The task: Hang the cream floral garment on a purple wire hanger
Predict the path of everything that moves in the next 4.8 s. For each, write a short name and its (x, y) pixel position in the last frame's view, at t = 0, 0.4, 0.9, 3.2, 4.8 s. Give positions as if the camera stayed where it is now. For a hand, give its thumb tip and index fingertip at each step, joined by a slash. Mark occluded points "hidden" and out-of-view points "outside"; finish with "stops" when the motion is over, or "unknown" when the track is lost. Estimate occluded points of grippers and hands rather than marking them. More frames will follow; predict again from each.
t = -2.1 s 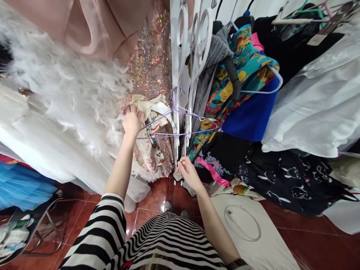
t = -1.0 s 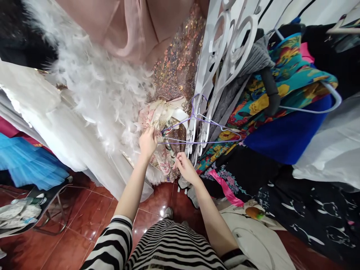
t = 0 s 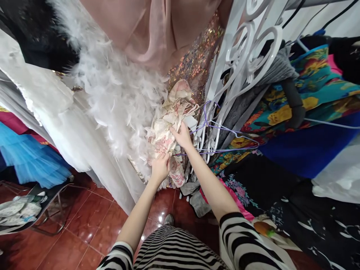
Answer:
cream floral garment: (168, 133) (171, 130) (173, 139) (194, 173) (190, 175)
left hand: (166, 159)/(169, 161) (166, 159)/(169, 160) (174, 147)/(172, 137) (191, 177)/(192, 162) (191, 173)/(191, 163)
right hand: (167, 126)/(172, 125) (170, 133)/(172, 129) (162, 159)/(158, 157) (222, 152)/(220, 156) (213, 160)/(211, 162)

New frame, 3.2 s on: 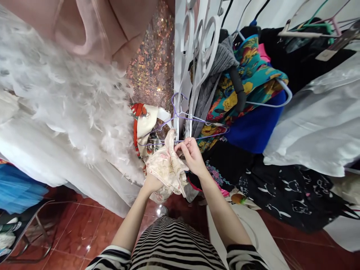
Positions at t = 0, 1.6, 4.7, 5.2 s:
cream floral garment: (167, 167) (163, 170) (166, 156) (171, 158)
left hand: (168, 170)/(168, 156) (166, 167)/(166, 157) (177, 166)/(167, 145) (178, 168)/(172, 150)
right hand: (182, 144)/(184, 147) (176, 153)/(178, 154) (182, 139)/(182, 147) (183, 144)/(185, 146)

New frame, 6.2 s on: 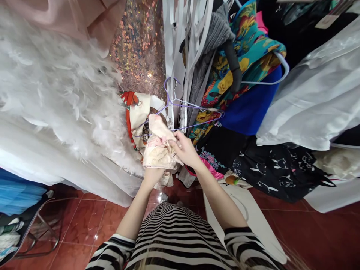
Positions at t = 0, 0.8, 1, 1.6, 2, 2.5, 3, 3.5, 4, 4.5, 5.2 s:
cream floral garment: (160, 149) (175, 156) (174, 156) (171, 166) (166, 161) (176, 156) (187, 150) (204, 146) (211, 148) stops
left hand: (166, 156)/(164, 143) (151, 160)/(159, 158) (170, 156)/(167, 145) (160, 140)/(162, 134) (152, 137)/(152, 132) (134, 130)/(136, 125) (130, 130)/(127, 122) (152, 127)/(157, 121) (192, 110)/(196, 106) (195, 103)/(194, 105) (192, 105)/(190, 108)
right hand: (168, 141)/(172, 142) (177, 119)/(181, 120) (165, 128)/(169, 125) (171, 158)/(164, 150) (181, 153)/(178, 152) (195, 148)/(190, 145) (212, 136)/(217, 137) (224, 125)/(218, 119) (223, 123)/(220, 117) (228, 118)/(225, 117) (227, 118)/(226, 118)

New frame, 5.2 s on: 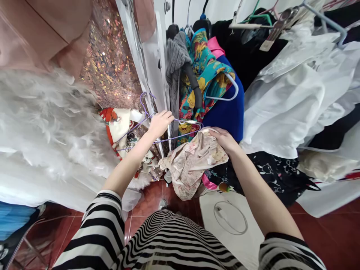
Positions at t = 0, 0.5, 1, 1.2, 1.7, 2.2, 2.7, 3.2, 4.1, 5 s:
cream floral garment: (192, 161) (185, 160) (175, 163) (174, 163) (166, 154) (166, 152) (166, 156) (164, 154) (164, 156) (158, 156)
left hand: (170, 119)/(170, 122) (168, 124)/(168, 127) (166, 126)/(170, 122) (167, 128)/(173, 123) (159, 122)/(163, 124) (153, 118)/(157, 121) (152, 139)/(158, 134) (151, 143)/(151, 134) (158, 152)/(162, 152) (144, 150)/(140, 151)
right hand: (203, 131)/(203, 131) (194, 127)/(193, 130) (171, 124)/(167, 124) (167, 128)/(166, 127) (174, 130)/(181, 139) (167, 125)/(175, 131) (171, 125)/(168, 130) (164, 126)/(158, 127) (157, 125)/(156, 129) (157, 125)/(158, 131)

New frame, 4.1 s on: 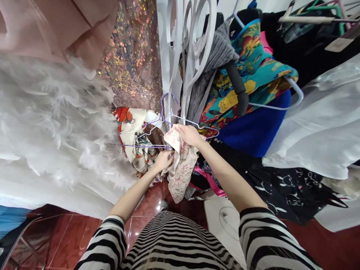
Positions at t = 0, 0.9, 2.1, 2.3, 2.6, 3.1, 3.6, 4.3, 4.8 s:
cream floral garment: (180, 161) (175, 161) (166, 165) (166, 166) (169, 164) (171, 161) (165, 159) (166, 163) (167, 159)
left hand: (171, 156)/(175, 157) (158, 154)/(153, 155) (128, 152)/(124, 155) (128, 147)/(122, 152) (144, 144)/(137, 148) (172, 142)/(169, 140) (148, 142)/(147, 128) (150, 140)/(146, 128) (153, 136)/(157, 134)
right hand: (175, 128)/(172, 131) (175, 128)/(175, 134) (184, 127)/(187, 132) (184, 127)/(187, 129) (181, 129)/(186, 130) (179, 129)/(182, 131) (181, 124)/(179, 132) (181, 124)/(178, 121) (177, 123)/(176, 117)

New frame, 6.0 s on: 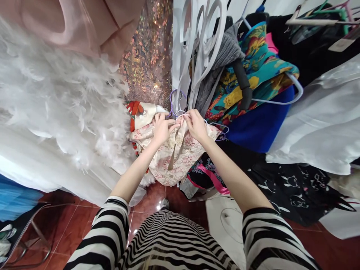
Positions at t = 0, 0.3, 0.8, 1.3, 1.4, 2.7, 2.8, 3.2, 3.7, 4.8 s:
cream floral garment: (174, 149) (173, 148) (174, 150) (175, 148) (175, 149) (179, 150) (179, 150) (179, 151) (179, 151) (181, 153)
left hand: (177, 124)/(175, 125) (174, 119)/(172, 121) (169, 125)/(167, 122) (173, 152)/(173, 150) (171, 152)/(171, 150) (182, 157)/(181, 162) (182, 157)/(181, 162) (181, 159)/(180, 163) (181, 160)/(177, 166) (186, 163)/(178, 170)
right hand: (183, 114)/(180, 117) (180, 123)/(179, 116) (172, 124)/(172, 127) (172, 125)/(175, 128) (173, 125)/(175, 129) (181, 156)/(188, 157) (182, 157)/(188, 158) (182, 163)/(186, 163) (181, 164)/(184, 165) (183, 168)/(186, 169)

